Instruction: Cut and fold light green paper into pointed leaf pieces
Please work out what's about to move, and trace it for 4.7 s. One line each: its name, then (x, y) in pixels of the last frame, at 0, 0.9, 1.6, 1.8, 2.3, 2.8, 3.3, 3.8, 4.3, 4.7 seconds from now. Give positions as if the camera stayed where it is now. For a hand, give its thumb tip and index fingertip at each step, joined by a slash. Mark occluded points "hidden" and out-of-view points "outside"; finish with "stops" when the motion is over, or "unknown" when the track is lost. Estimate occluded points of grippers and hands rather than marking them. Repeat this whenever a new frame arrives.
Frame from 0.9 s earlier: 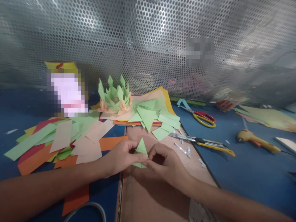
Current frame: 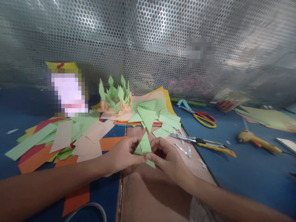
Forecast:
folded light green paper piece: (145, 148) (149, 143) (149, 145) stops
left hand: (151, 160)/(151, 148) (146, 144)/(138, 143) (147, 150)/(148, 151) (147, 149)/(148, 153) (148, 151)/(144, 155) (148, 152)/(142, 155) (148, 151)/(148, 151) (147, 153)/(143, 157) (149, 153)/(143, 153) (149, 152)/(140, 143)
right hand: (146, 153)/(152, 152) (151, 147)/(158, 145) (149, 152)/(157, 152) (149, 151)/(158, 151) (149, 152)/(158, 151) (148, 153)/(158, 152) (149, 152)/(158, 150) (149, 154)/(157, 153) (148, 153)/(158, 151) (149, 151)/(157, 142)

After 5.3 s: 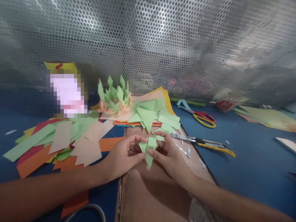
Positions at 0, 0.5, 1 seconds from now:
left hand: (147, 155)/(146, 144) (148, 153)/(145, 148) (147, 151)/(144, 152)

